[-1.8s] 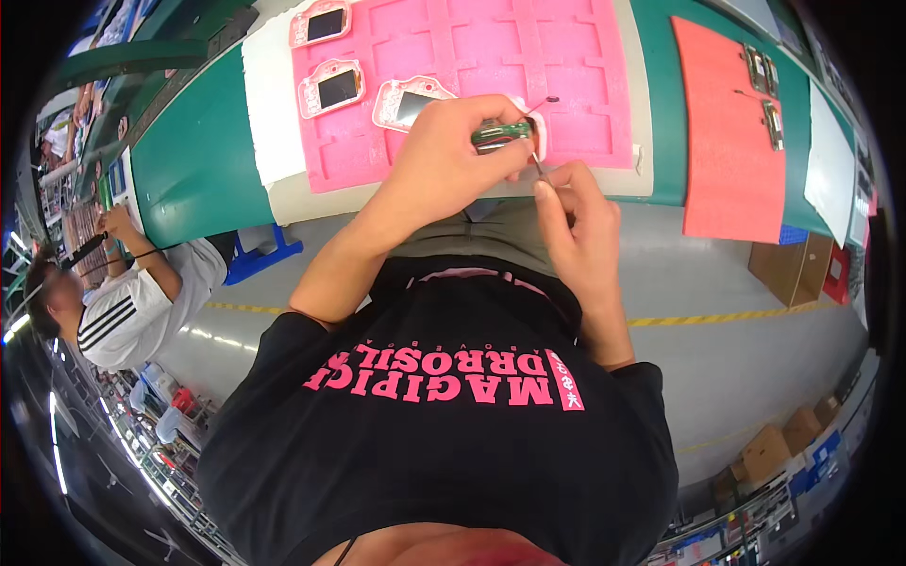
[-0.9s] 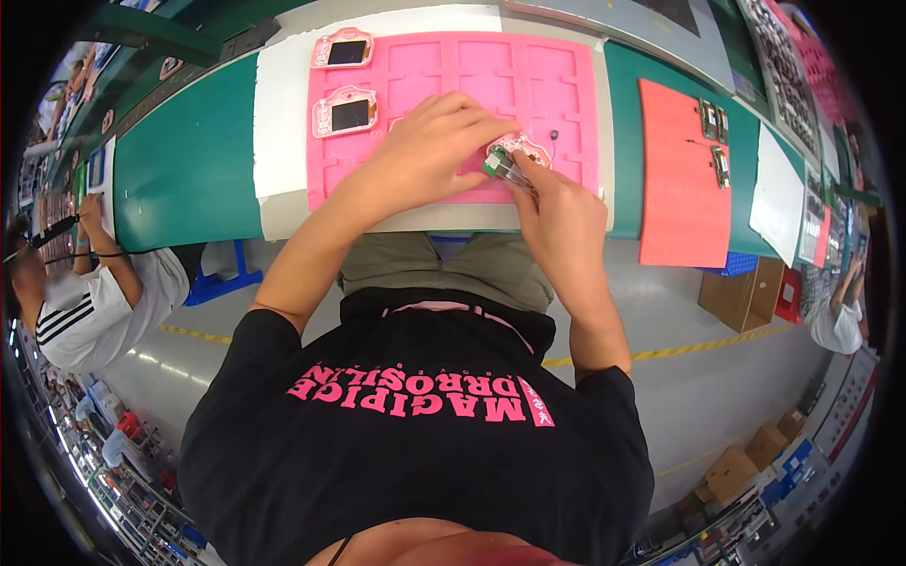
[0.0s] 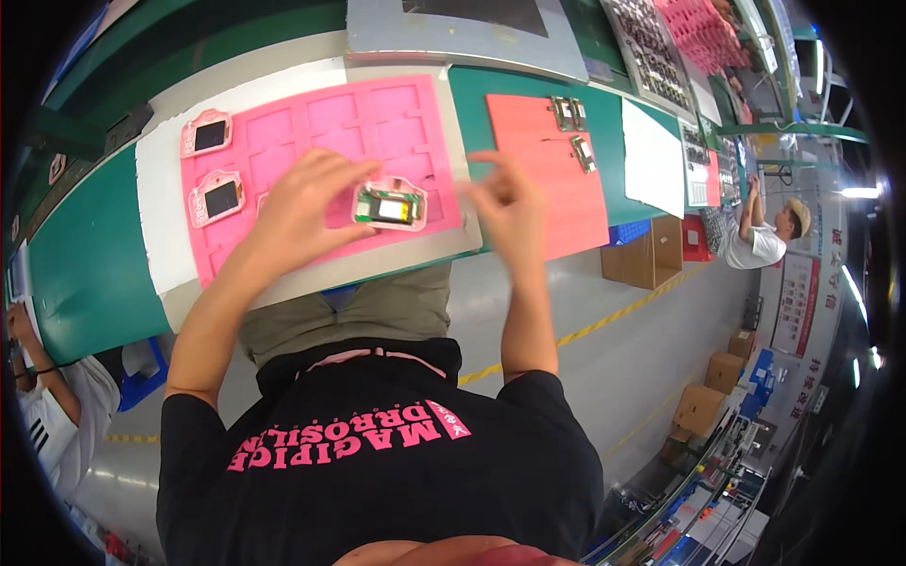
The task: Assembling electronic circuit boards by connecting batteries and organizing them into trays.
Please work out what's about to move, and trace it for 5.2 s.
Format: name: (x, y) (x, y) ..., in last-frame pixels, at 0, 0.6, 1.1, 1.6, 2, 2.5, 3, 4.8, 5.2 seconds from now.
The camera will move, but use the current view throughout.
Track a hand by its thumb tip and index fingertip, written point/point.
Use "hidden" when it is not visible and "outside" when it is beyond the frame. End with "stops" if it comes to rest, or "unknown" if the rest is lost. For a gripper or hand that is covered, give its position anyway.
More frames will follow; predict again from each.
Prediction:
metal tweezers: (396, 223) (369, 254) (344, 284) (276, 29) (309, 86) (362, 259) (331, 252) (328, 218) (388, 206)
pink casing with screen: (392, 202) (300, 23) (257, 36) (236, 43) (132, 76) stops
green circuit board with battery: (388, 208) (298, 19) (256, 33) (246, 37) hidden hidden hidden (131, 72) (131, 72)
green circuit board with battery: (583, 153) (617, 182) (225, 320) (136, 380) (122, 348) (268, 215) (273, 187) (206, 208) (255, 157)
left hand: (364, 229)/(377, 170) (290, 35)/(290, 7) (316, 275)/(330, 257) (228, 293)/(245, 288) (229, 275)/(238, 291) (316, 199)/(313, 187) (308, 194)/(307, 172) (293, 213)/(299, 210) (323, 175)/(311, 164)
right hand: (462, 191)/(474, 164) (611, 181)/(615, 187) (335, 305)/(316, 273) (274, 47)/(287, 43) (298, 101)/(307, 116) (366, 248)/(342, 252) (331, 230)/(313, 242) (339, 228)/(325, 228) (389, 207)/(369, 207)

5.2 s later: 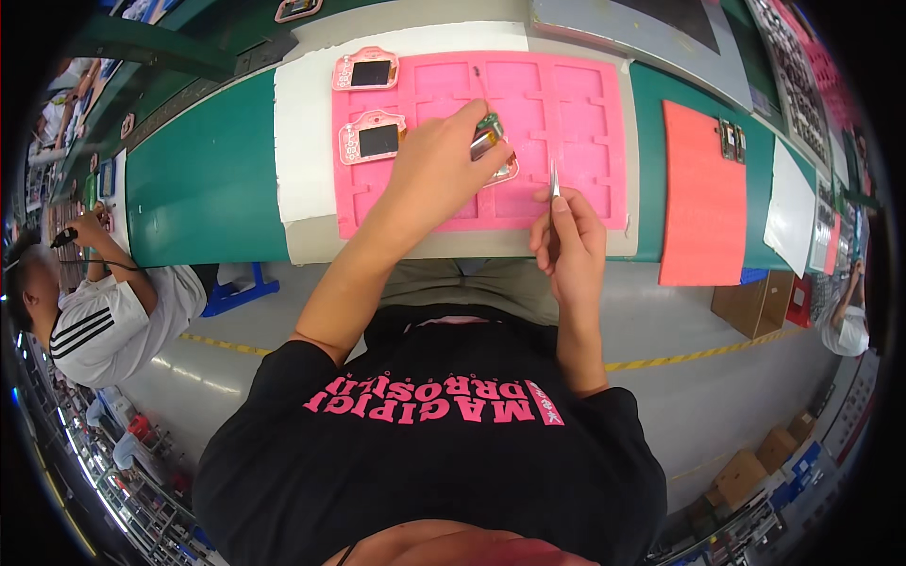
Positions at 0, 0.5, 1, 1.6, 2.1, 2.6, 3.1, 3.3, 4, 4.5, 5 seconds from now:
metal tweezers: (555, 198) (529, 198) (553, 199) (526, 201) (517, 189) (502, 199) (502, 200) (507, 198) (507, 198) (505, 201) (575, 218)
green circuit board with battery: (486, 137) (491, 131) (502, 129) (485, 126) (483, 132) (461, 174) (465, 176) (469, 176) (467, 175) (469, 177) (497, 205)
left hand: (496, 155)/(483, 141) (506, 148)/(492, 131) (515, 149)/(500, 133) (499, 145)/(490, 126) (498, 150)/(489, 127) (473, 190)/(481, 172) (481, 190)/(486, 170) (483, 189)/(489, 170) (484, 191)/(491, 174) (485, 193)/(489, 184) (520, 178)/(516, 194)
right hand: (556, 200)/(536, 195) (532, 195)/(516, 198) (551, 196)/(534, 198) (530, 195)/(513, 200) (522, 196)/(508, 202) (510, 217)/(505, 222) (509, 222)/(509, 226) (512, 219)/(510, 222) (513, 223)/(512, 225) (512, 225)/(513, 227) (557, 237)/(553, 221)

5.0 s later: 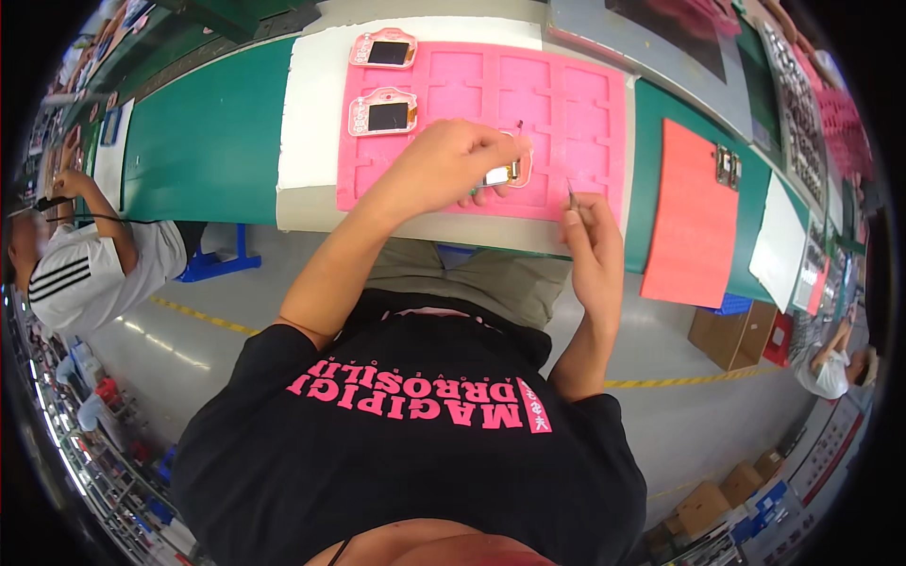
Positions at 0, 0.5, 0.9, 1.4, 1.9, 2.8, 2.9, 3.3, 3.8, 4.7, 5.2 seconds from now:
metal tweezers: (572, 200) (481, 180) (497, 174) (513, 178) (522, 172) (503, 162) (509, 166) (504, 163) (713, 211) hidden hidden
pink casing with screen: (512, 166) (481, 183) (482, 182) (482, 190) (482, 178) (479, 157) (483, 161) (475, 161) outside outside outside
pink casing with screen: (384, 113) (384, 113) (384, 113) (384, 113) (384, 113) (384, 113) (384, 113) (384, 113) (384, 113) (464, 161) (456, 157)
green circuit board with battery: (498, 174) (459, 204) (464, 194) (468, 204) (470, 187) (469, 163) (474, 168) (466, 168) outside outside outside
green circuit board with battery: (735, 168) (735, 168) (735, 168) (735, 168) (735, 168) (735, 168) (735, 168) (735, 168) (735, 168) (761, 220) (571, 231)
left hand: (524, 148)/(517, 168) (477, 134)/(499, 167) (378, 392)/(421, 354) (333, 367)/(361, 366) (346, 310)/(374, 306) (468, 187)/(475, 129) (472, 188)/(477, 130) (469, 190)/(472, 134) (382, 4)/outside (419, 213)/(425, 201) (477, 300)/(495, 271)
right hand: (553, 216)/(550, 200) (490, 203)/(492, 172) (487, 196)/(501, 168) (488, 196)/(496, 169) (510, 194)/(511, 161) (506, 182)/(503, 153) (506, 183)/(504, 154) (496, 180)/(494, 146) (701, 200)/(699, 195) (759, 201)/(758, 201) (574, 254)/(593, 258)

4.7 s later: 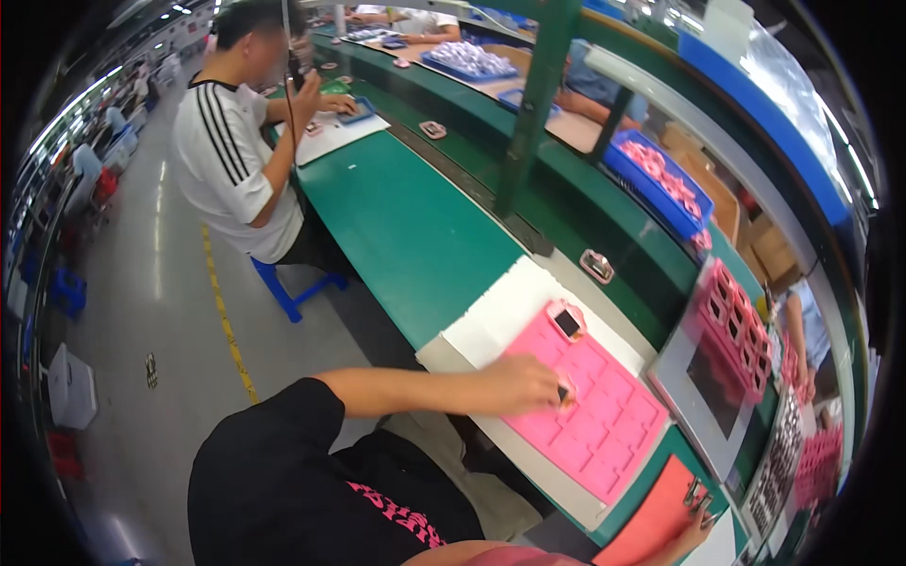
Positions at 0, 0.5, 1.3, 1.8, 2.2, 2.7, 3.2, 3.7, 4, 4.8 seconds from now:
metal tweezers: hidden hidden (564, 449) (560, 427) (562, 420) (573, 404) (563, 408) (559, 410) (559, 412) (570, 408)
green circuit board with battery: (702, 505) (593, 460) (575, 383) (584, 375) (587, 373) (584, 370) (573, 384) (571, 386) (573, 387) (573, 401)
left hand: (546, 405)/(553, 401) (542, 465)/(557, 456) (575, 391)/(567, 394) (577, 387)/(577, 378) (579, 385)/(581, 376) (574, 379)/(576, 374) (560, 394)/(565, 395) (557, 396)/(562, 395) (561, 398)/(566, 395) (567, 380)/(572, 383)
right hand: (706, 487)/(705, 490) (595, 469)/(604, 475) (573, 445)/(557, 437) (573, 416)/(557, 415) (572, 408)/(557, 409) (568, 411)/(557, 411) (558, 420)/(553, 414) (554, 423)/(553, 415) (557, 426)/(552, 417) (563, 415)/(575, 395)

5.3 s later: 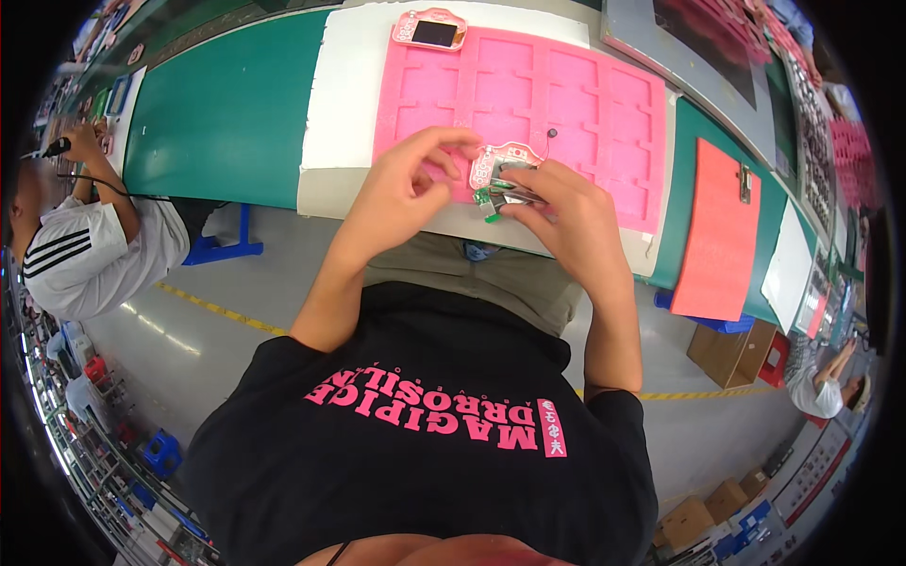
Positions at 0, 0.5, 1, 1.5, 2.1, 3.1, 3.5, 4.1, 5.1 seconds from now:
metal tweezers: (515, 192) (517, 184) (510, 175) (510, 178) (706, 206) hidden hidden (547, 238) (542, 193)
pink casing with screen: (504, 168) (488, 173) (476, 181) (467, 183) (496, 65) outside stops
pink casing with screen: (430, 31) (430, 31) (430, 31) (430, 31) hidden (522, 150) (509, 152) stops
green circuit board with battery: (498, 201) (473, 196) (456, 194) (450, 192) (494, 65) outside outside outside hidden
green circuit board with battery: (745, 183) (745, 183) (745, 183) (745, 183) (745, 183) (764, 215) (582, 233) (473, 125) (508, 112)
left hand: (452, 181)/(477, 144) (460, 202)/(484, 149) (460, 203)/(470, 154) (466, 202)/(466, 155) (458, 91)/(464, 28) (491, 169)/(495, 161) (536, 272)/(553, 259) (485, 129)/(491, 140) (532, 128)/(525, 100)
right hand: (518, 216)/(513, 177) (507, 210)/(509, 174) (501, 205)/(505, 170) (500, 206)/(503, 172) (684, 196)/(692, 185) (769, 220)/(773, 221) (543, 277)/(605, 257) (554, 240)/(539, 228) (544, 164)/(528, 175)

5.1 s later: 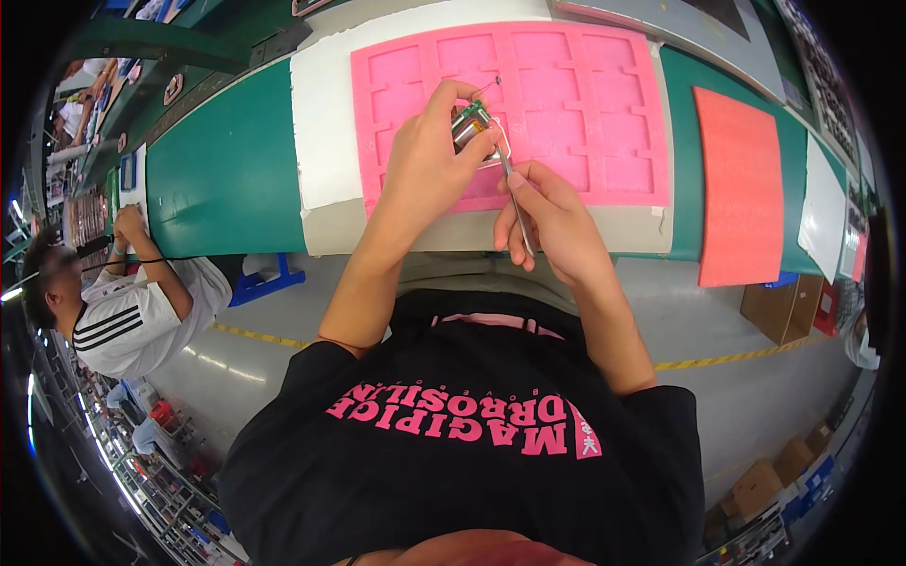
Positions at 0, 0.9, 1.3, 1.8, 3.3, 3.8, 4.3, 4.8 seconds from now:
pink foam tray: (512, 113) (512, 113) (512, 113) (512, 113) (512, 113) (521, 123) (599, 143) (750, 187)
metal tweezers: (517, 205) (501, 210) (492, 202) (494, 210) (515, 174) (665, 221) (744, 289) (785, 336)
pink casing with screen: (493, 146) (493, 146) (493, 146) (493, 146) (501, 173) outside outside outside
green circuit board with battery: (470, 126) (434, 167) (447, 186) (451, 193) (493, 181) outside outside outside
left hand: (491, 140)/(478, 112) (452, 176)/(456, 151) (459, 198)/(469, 174) (468, 202)/(473, 181) (477, 199)/(486, 142) (390, 2)/outside outside outside
right hand: (512, 175)/(499, 190) (498, 206)/(493, 216) (497, 224)/(500, 228) (500, 233)/(505, 238) (515, 190)/(518, 151) (628, 209)/(650, 189) (712, 279)/(728, 271) (785, 327)/(789, 318)

